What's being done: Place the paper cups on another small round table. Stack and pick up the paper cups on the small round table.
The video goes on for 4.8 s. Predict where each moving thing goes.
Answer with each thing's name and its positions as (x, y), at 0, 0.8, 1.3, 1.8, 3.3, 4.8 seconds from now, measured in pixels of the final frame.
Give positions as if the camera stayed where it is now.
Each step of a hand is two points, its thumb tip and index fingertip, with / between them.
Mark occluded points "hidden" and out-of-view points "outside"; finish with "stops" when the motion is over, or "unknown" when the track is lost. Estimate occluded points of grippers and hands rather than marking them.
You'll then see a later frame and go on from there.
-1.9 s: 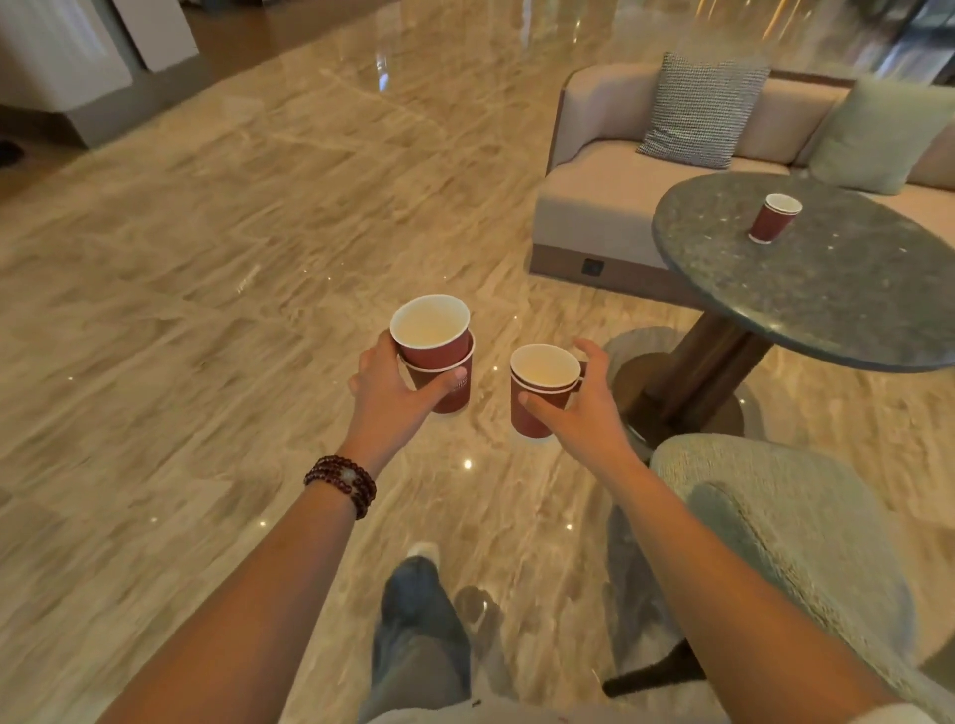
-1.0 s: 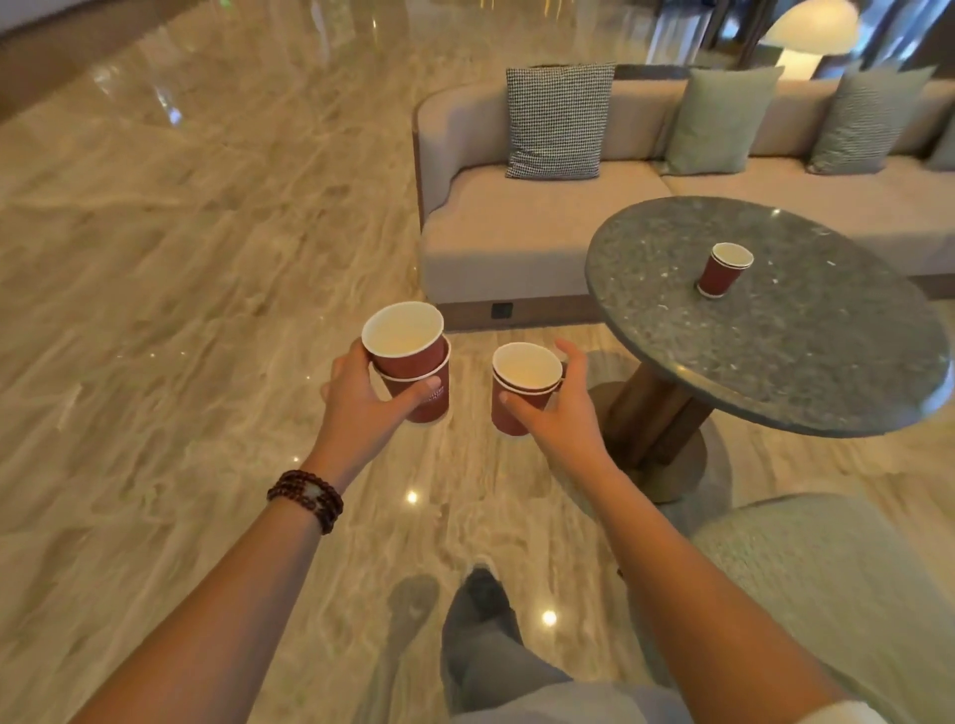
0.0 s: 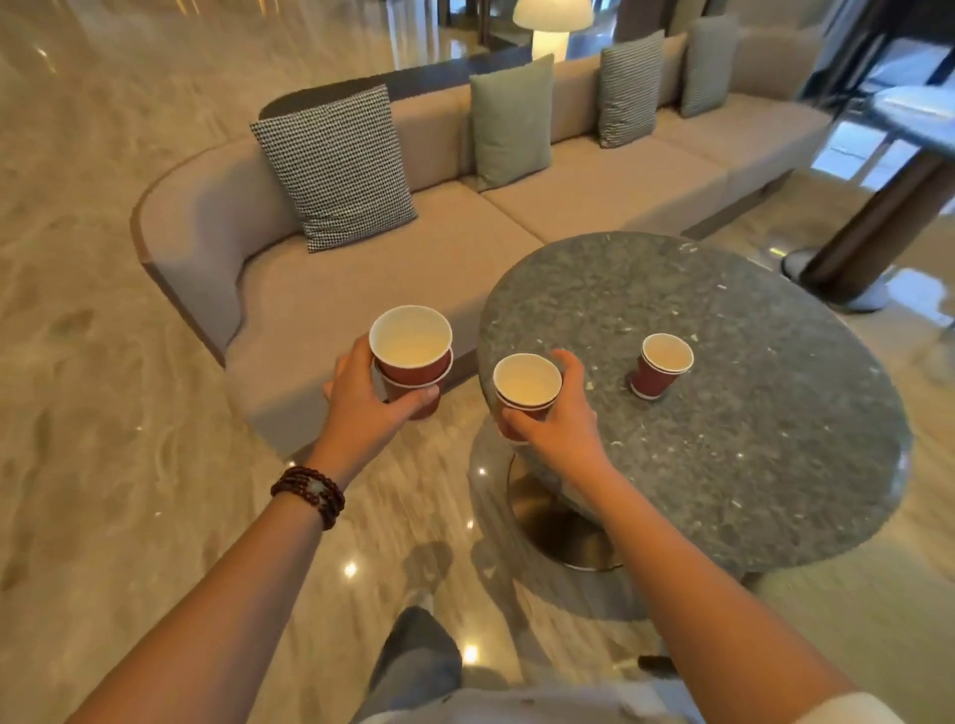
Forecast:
tall stack of red paper cups: (413, 361) (502, 258) (536, 277) (546, 295) (551, 267) (536, 291)
short stack of red paper cups: (525, 396) (568, 318) (589, 312) (584, 326) stops
red paper cup with tea residue: (660, 366) (660, 366) (660, 366) (660, 366) (662, 310) (550, 291)
left hand: (436, 386)/(390, 330) (512, 296)/(500, 245) (541, 308)/(536, 267) (547, 322)/(546, 284) (568, 222)/(575, 214) (542, 313)/(537, 272)
right hand: (506, 410)/(556, 347) (546, 331)/(605, 305) (567, 327)/(624, 303) (563, 340)/(622, 321) (636, 299)/(702, 283) (555, 328)/(623, 308)

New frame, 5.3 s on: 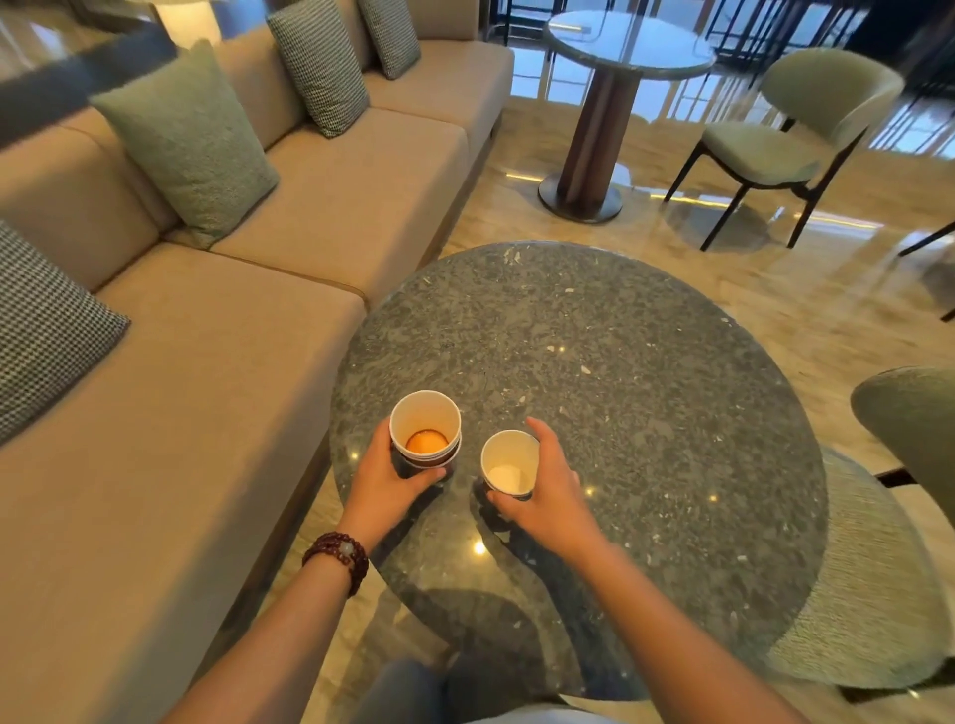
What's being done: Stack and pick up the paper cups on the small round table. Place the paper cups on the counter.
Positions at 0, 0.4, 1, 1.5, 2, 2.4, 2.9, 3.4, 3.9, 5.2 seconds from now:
tall stack of red paper cups: (425, 455) (401, 446) (100, 656) hidden hidden hidden hidden hidden hidden hidden
short stack of red paper cups: (512, 467) (504, 443) (297, 550) outside hidden hidden hidden hidden hidden hidden
red paper cup with tea residue: (425, 425) (392, 409) (97, 560) outside hidden hidden hidden hidden hidden hidden
left hand: (448, 470)/(411, 412) (425, 457)/(372, 402) (193, 605)/(59, 575) outside unknown
right hand: (486, 490)/(527, 416) (477, 468)/(522, 382) (261, 603)/(299, 443) outside unknown

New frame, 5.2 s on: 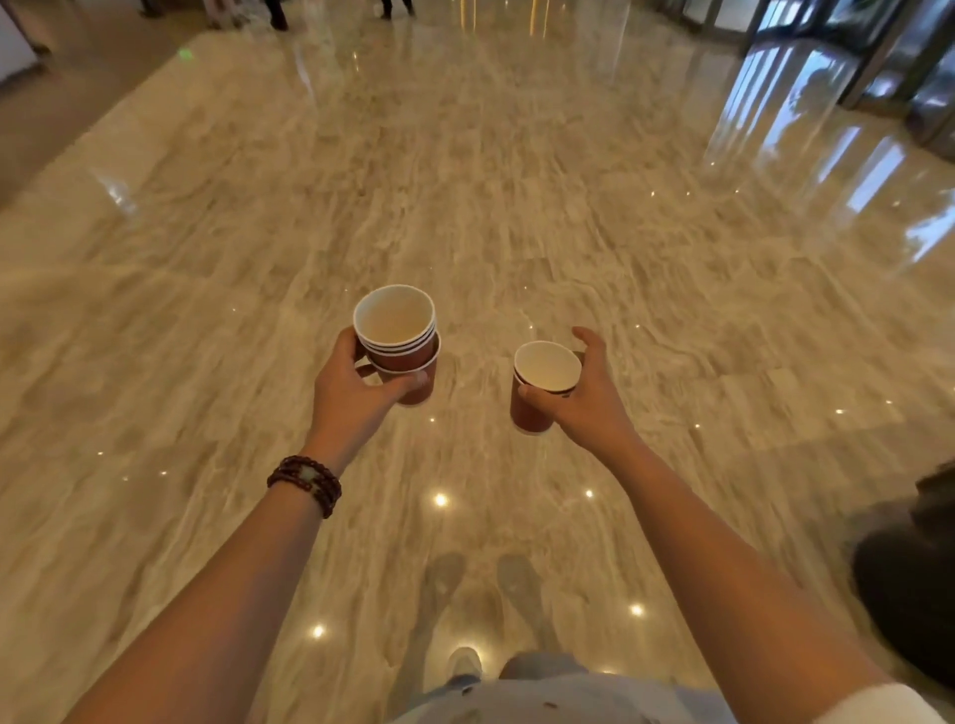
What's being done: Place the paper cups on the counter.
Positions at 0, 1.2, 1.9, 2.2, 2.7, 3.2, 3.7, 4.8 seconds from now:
tall stack of red paper cups: (404, 366) (390, 124) (381, 68) (393, 50) (405, 30) (409, 2) outside outside
short stack of red paper cups: (543, 385) (460, 130) (432, 82) (442, 61) (450, 42) (448, 11) outside outside
red paper cup with tea residue: (395, 319) (385, 101) (379, 51) (391, 36) (404, 17) outside outside outside
left hand: (426, 373)/(379, 318) (399, 125)/(379, 104) (387, 70)/(374, 52) (399, 52)/(387, 35) (411, 32)/(400, 17) (414, 4)/outside outside outside
right hand: (519, 388)/(573, 325) (447, 129)/(475, 106) (421, 81)/(446, 65) (432, 58)/(453, 45) (442, 40)/(461, 29) (440, 10)/outside outside outside

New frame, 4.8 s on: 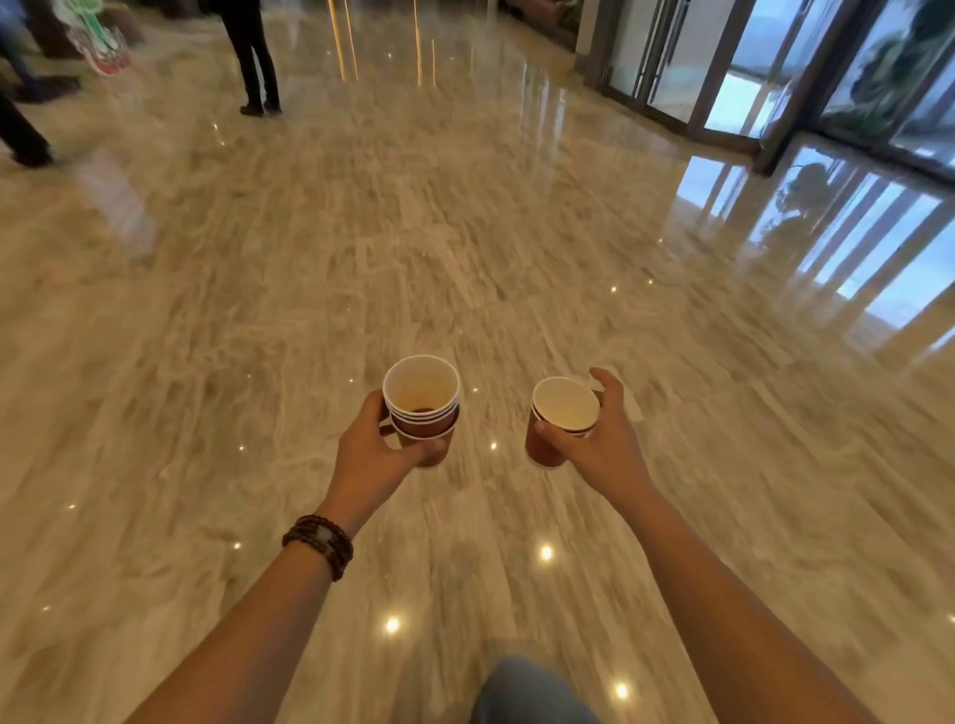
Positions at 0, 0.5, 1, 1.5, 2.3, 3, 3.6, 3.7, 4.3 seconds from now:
tall stack of red paper cups: (425, 431) (453, 248) (458, 175) (461, 117) (487, 78) (482, 52) (491, 40) (492, 37) (479, 26)
short stack of red paper cups: (561, 419) (543, 254) (525, 186) (513, 131) (529, 82) (515, 58) (520, 43) (519, 40) (506, 30)
red paper cup with tea residue: (421, 388) (448, 220) (455, 155) (460, 101) (486, 66) (482, 43) (491, 32) (492, 29) (479, 18)
left hand: (443, 441)/(407, 387) (465, 253)/(439, 221) (467, 180)/(447, 153) (468, 121)/(456, 101) (493, 81)/(482, 65) (486, 53)/(478, 43) (495, 41)/(488, 32) (496, 38)/(489, 29) (483, 27)/(476, 18)
right hand: (535, 425)/(590, 367) (527, 254)/(562, 223) (512, 184)/(541, 163) (503, 128)/(530, 114) (521, 81)/(540, 68) (508, 56)/(525, 48) (514, 42)/(527, 34) (514, 38)/(526, 30) (501, 27)/(513, 21)

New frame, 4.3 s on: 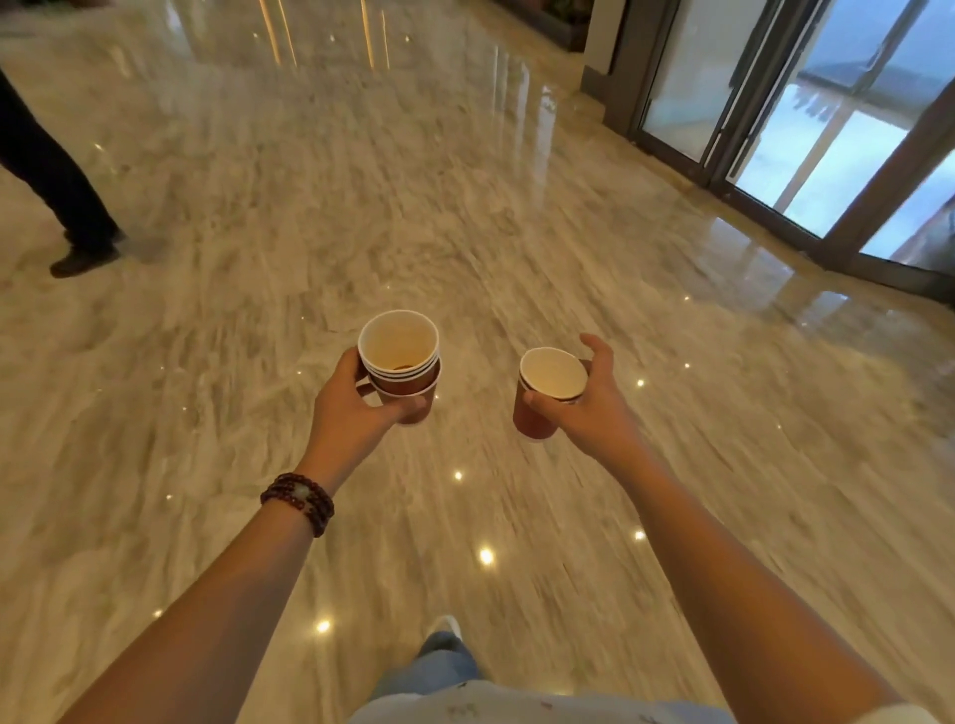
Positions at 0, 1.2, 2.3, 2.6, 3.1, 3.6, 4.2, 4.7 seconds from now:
tall stack of red paper cups: (404, 387) (385, 117) (366, 46) (368, 26) (362, 15) (360, 4) outside outside
short stack of red paper cups: (549, 391) (472, 133) (428, 61) (427, 38) (414, 30) (405, 10) outside outside
red paper cup with tea residue: (398, 343) (377, 95) (362, 31) (363, 12) (359, 4) outside outside outside
left hand: (425, 399)/(385, 338) (396, 120)/(370, 95) (373, 48)/(358, 32) (375, 27)/(359, 14) (368, 18)/(356, 5) (364, 4)/outside outside outside
right hand: (525, 393)/(581, 332) (460, 131)/(488, 105) (419, 58)/(440, 45) (419, 35)/(437, 23) (407, 26)/(424, 19) (399, 7)/outside outside outside

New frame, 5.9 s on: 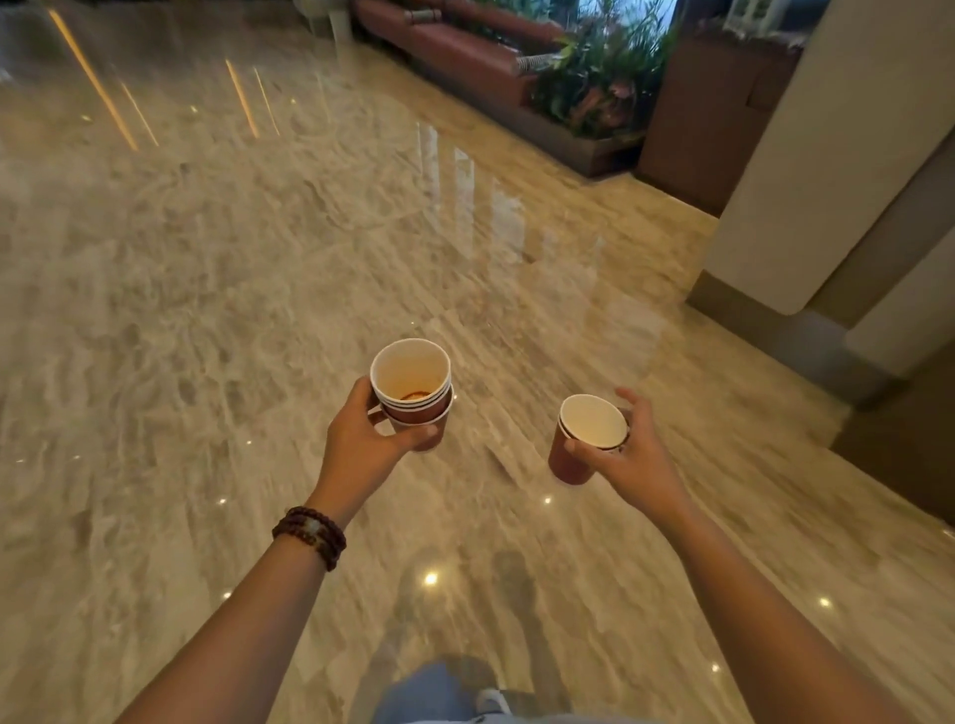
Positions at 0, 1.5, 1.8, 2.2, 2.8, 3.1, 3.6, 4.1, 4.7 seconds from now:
tall stack of red paper cups: (418, 415) (499, 123) (521, 105) (538, 79) (573, 67) (598, 49) (622, 40) (647, 29) (695, 14)
short stack of red paper cups: (586, 437) (578, 148) (582, 135) (589, 106) (617, 82) (643, 66) (657, 60) (676, 42) (721, 27)
red paper cup with tea residue: (410, 373) (499, 105) (522, 89) (540, 65) (576, 55) (600, 37) (626, 29) (652, 19) (699, 3)
left hand: (436, 430)/(399, 368) (506, 127)/(494, 105) (527, 110)/(518, 92) (541, 84)/(536, 66) (577, 71)/(574, 57) (602, 52)/(597, 40) (626, 44)/(624, 29) (649, 30)/(650, 21) (696, 16)/(697, 5)
right hand: (565, 442)/(612, 387) (568, 143)/(597, 132) (573, 132)/(599, 121) (581, 102)/(607, 95) (611, 78)/(635, 71) (638, 61)/(660, 56) (652, 55)/(674, 52) (672, 37)/(694, 36) (718, 21)/(738, 19)

